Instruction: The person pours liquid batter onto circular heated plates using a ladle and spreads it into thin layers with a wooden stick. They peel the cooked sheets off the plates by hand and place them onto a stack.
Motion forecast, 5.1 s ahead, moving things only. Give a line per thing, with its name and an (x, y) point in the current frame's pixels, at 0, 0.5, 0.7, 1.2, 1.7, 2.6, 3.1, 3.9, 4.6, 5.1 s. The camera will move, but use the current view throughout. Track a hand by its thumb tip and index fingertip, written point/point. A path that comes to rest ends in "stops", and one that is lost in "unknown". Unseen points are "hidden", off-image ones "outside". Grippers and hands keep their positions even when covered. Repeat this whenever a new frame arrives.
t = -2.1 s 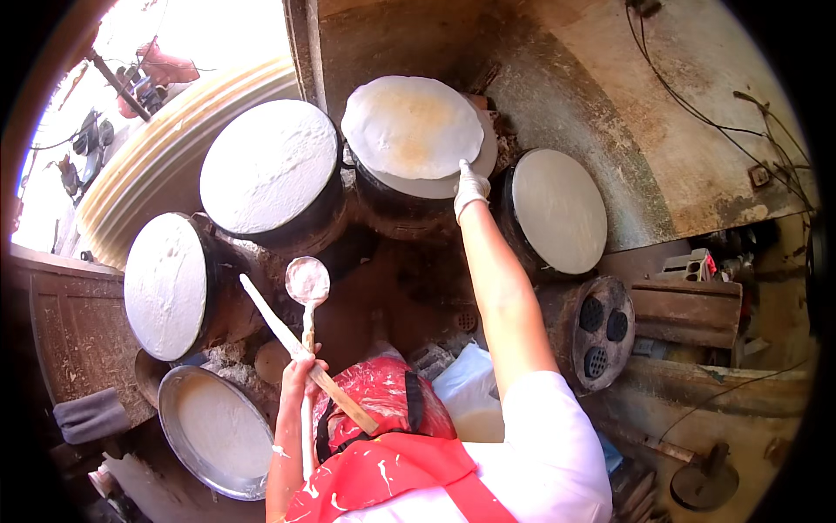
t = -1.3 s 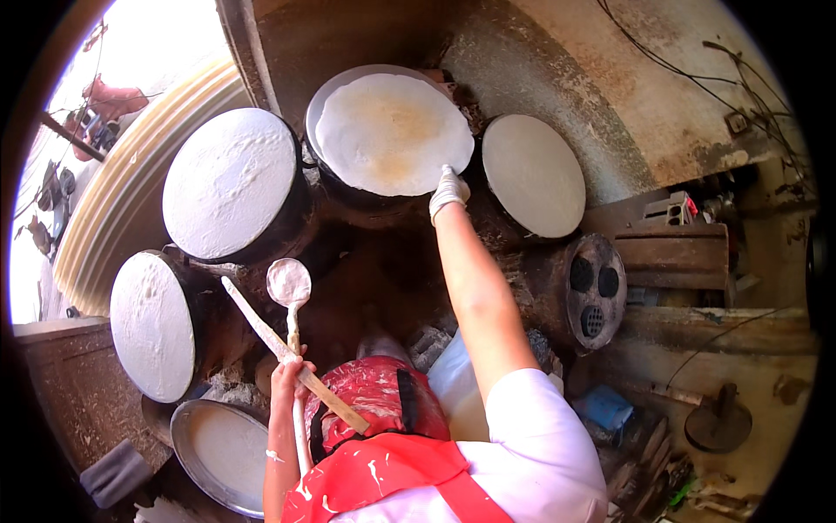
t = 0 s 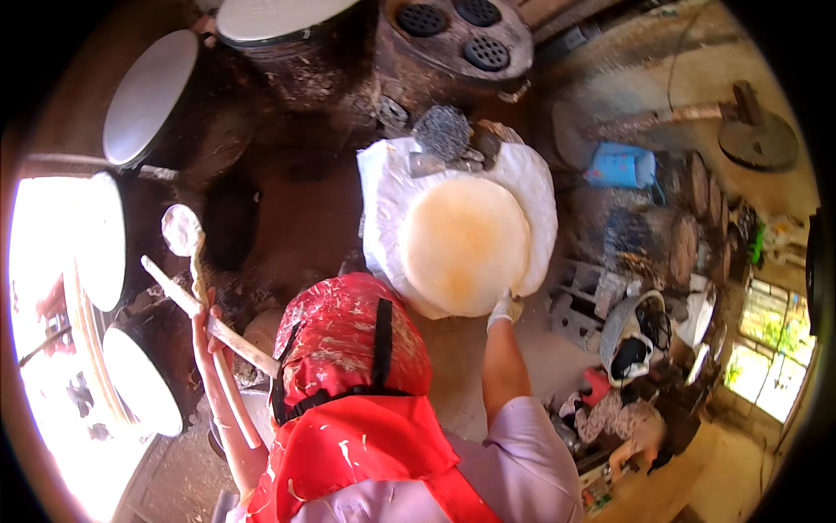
long-handled metal ladle: (202, 298) (197, 293) (190, 285) (153, 198) (147, 73) (151, 70) (140, 75) (131, 112) (125, 131) (121, 140)
flat wooden spreading stick: (209, 322) (204, 314) (197, 306) (139, 206) (200, 19) (193, 82) (199, 84) (177, 69) (171, 75) (183, 52)
left hand: (196, 311)/(208, 289) (197, 308)/(207, 293) (194, 302)/(202, 289) (154, 210)/(166, 198) (142, 68)/(157, 71) (153, 82)/(150, 72) (141, 83)/(140, 75) (132, 112)/(131, 111) (126, 132)/(128, 132) (124, 140)/(125, 142)
right hand: (508, 288)/(515, 290) (404, 229)/(413, 222) (361, 212)/(365, 207) (167, 235)/(165, 240) (230, 53)/(239, 31) (204, 135)/(215, 103) (193, 131)/(208, 113) (172, 105)/(184, 90) (178, 102)/(184, 87) (189, 74)/(196, 65)

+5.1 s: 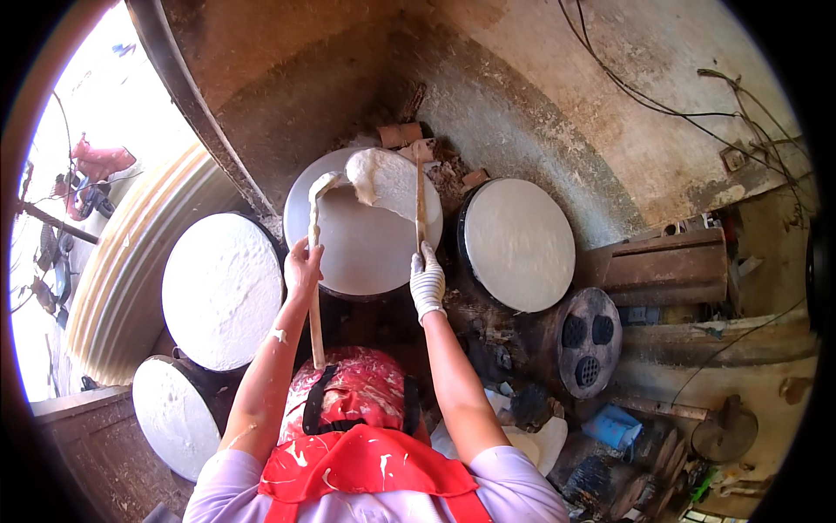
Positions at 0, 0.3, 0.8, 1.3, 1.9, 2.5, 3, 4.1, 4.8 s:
long-handled metal ladle: (313, 238) (312, 242) (302, 257) (297, 277) (292, 304) (285, 312) (283, 320) (284, 356) (303, 360)
flat wooden spreading stick: (421, 216) (365, 214) (352, 219) (364, 225) (376, 178) (357, 205) (373, 249) (360, 313) (408, 303)
left hand: (320, 247)/(313, 239) (319, 250)/(316, 246) (307, 261)/(313, 270) (303, 281)/(309, 285) (297, 311)/(302, 310) (289, 320)/(296, 318) (289, 326)/(295, 334) (287, 369)/(297, 361) (307, 377)/(314, 366)
right hand: (416, 253)/(423, 243) (379, 259)/(381, 246) (394, 263)/(390, 251) (412, 250)/(407, 241) (417, 200)/(412, 194) (403, 207)/(396, 204) (435, 255)/(428, 247) (369, 348)/(361, 345) (433, 333)/(424, 345)

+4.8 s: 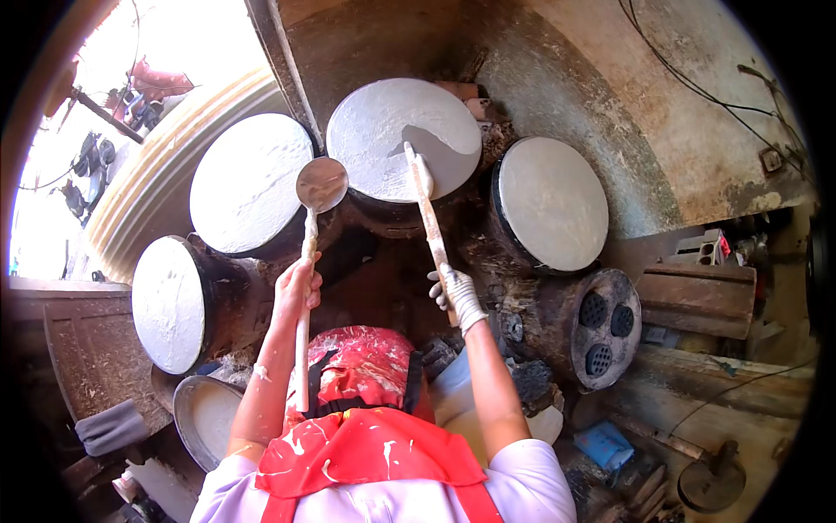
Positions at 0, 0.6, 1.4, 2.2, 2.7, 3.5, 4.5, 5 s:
long-handled metal ladle: (310, 245) (334, 250) (331, 254) (323, 252) (329, 245) (313, 252) (345, 189) (373, 220)
flat wooden spreading stick: (431, 229) (398, 234) (467, 200) (477, 172) (443, 170) (434, 185) (455, 192) (390, 222)
left hand: (308, 261)/(319, 256) (333, 262)/(342, 257) (331, 267)/(340, 261) (321, 269)/(334, 264) (320, 262)/(337, 256) (306, 268)/(323, 261) (351, 192)/(354, 200) (373, 202)/(382, 207)
right hand: (449, 264)/(437, 277) (438, 265)/(430, 282) (488, 237)/(479, 256) (490, 200)/(481, 219) (452, 220)/(462, 197) (440, 222)/(448, 201) (483, 241)/(477, 227) (405, 292)/(410, 269)

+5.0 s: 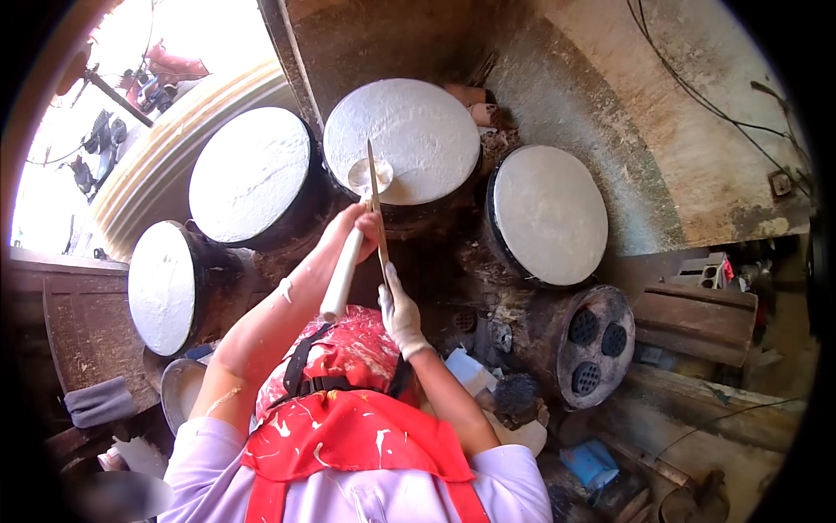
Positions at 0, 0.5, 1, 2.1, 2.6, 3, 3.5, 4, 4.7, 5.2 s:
long-handled metal ladle: (361, 220) (354, 173) (411, 175) (272, 242) (214, 274) (208, 319) (231, 310) (236, 316) (245, 313) (246, 314)
flat wooden spreading stick: (379, 222) (424, 223) (453, 222) (327, 219) (213, 282) (206, 334) (233, 329) (236, 333) (246, 332) (245, 331)
black stove vent cover: hidden hidden hidden hidden hidden hidden (330, 260) (336, 267) (368, 245) (365, 247)
left hand: (361, 201)/(370, 207) (361, 173)/(368, 181) (420, 179)/(415, 190) (269, 246)/(288, 246) (218, 296)/(230, 282) (214, 338)/(224, 324) (239, 338)/(246, 322) (245, 346)/(252, 328) (251, 344)/(260, 329) (250, 342)/(260, 326)
right hand: (389, 294)/(395, 271) (418, 282)/(428, 263) (446, 274)/(455, 258) (341, 269)/(334, 261) (267, 306)/(271, 321) (350, 272)/(351, 280) (354, 240)/(361, 240) (360, 266)/(362, 266) (388, 244)/(386, 244) (362, 254)/(362, 257)

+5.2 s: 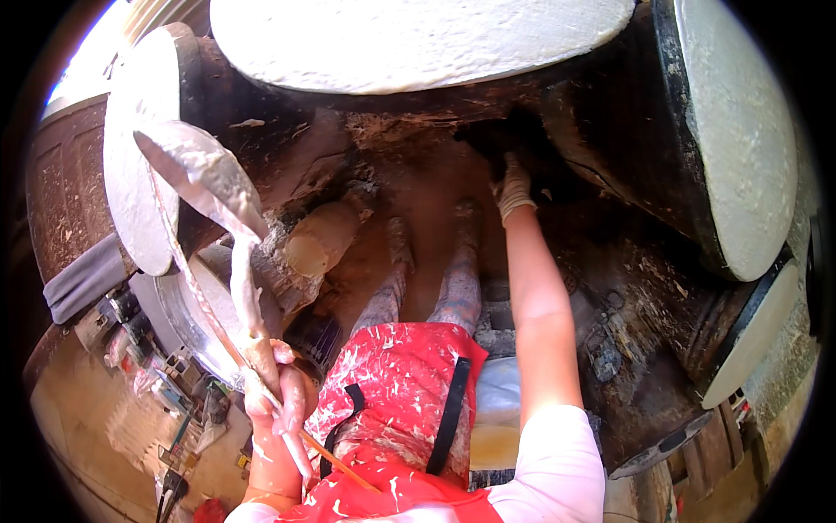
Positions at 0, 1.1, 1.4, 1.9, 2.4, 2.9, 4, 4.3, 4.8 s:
long-handled metal ladle: (248, 307) (247, 313) (251, 315) (267, 309) (260, 311) (279, 293) outside outside outside
flat wooden spreading stick: (246, 367) (246, 366) (249, 368) (266, 369) (260, 366) (260, 344) outside outside outside
pale round sheet: (751, 335) (751, 335) (751, 335) (751, 335) (751, 335) (751, 335) (751, 335) (747, 327) (753, 352)
left hand: (257, 403)/(282, 352) (263, 403)/(288, 366) (264, 404)/(293, 366) (278, 400)/(307, 363) (282, 411)/(299, 353) (271, 386)/(296, 343) outside outside outside
right hand: (504, 152)/(498, 153) (319, 177)/(333, 167) (344, 183)/(357, 177) (315, 182)/(329, 172) (313, 181)/(326, 172) (384, 208)/(392, 204) (786, 303)/(802, 290) (786, 289)/(790, 277) (792, 333)/(793, 323)

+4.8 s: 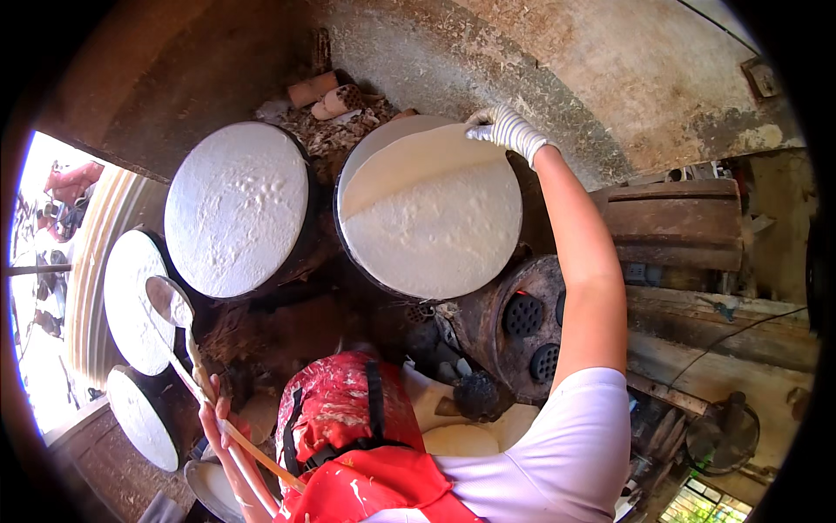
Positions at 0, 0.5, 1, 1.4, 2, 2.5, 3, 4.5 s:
long-handled metal ladle: (199, 366) (192, 377) (189, 370) (188, 387) (189, 384) (182, 381) (186, 390) (184, 405)
flat wooden spreading stick: (213, 412) (212, 423) (206, 419) (205, 433) (205, 433) (196, 425) (198, 433) (208, 447)
pale round sheet: (431, 213) (427, 208) (431, 204) (433, 203) (433, 200) (433, 193) (433, 193) (442, 190)
left hand: (200, 406)/(212, 379) (200, 419)/(210, 392) (191, 414)/(203, 386) (190, 425)/(203, 399) (193, 427)/(205, 403) (180, 418)/(196, 392) (184, 425)/(199, 397) (197, 444)/(203, 418)
right hand: (470, 137)/(468, 130) (463, 155)/(462, 148) (419, 280)/(399, 275) (461, 291)/(445, 288) (337, 230)/(340, 228) (446, 316)/(441, 317) (425, 287)/(416, 285) (339, 224)/(346, 209)

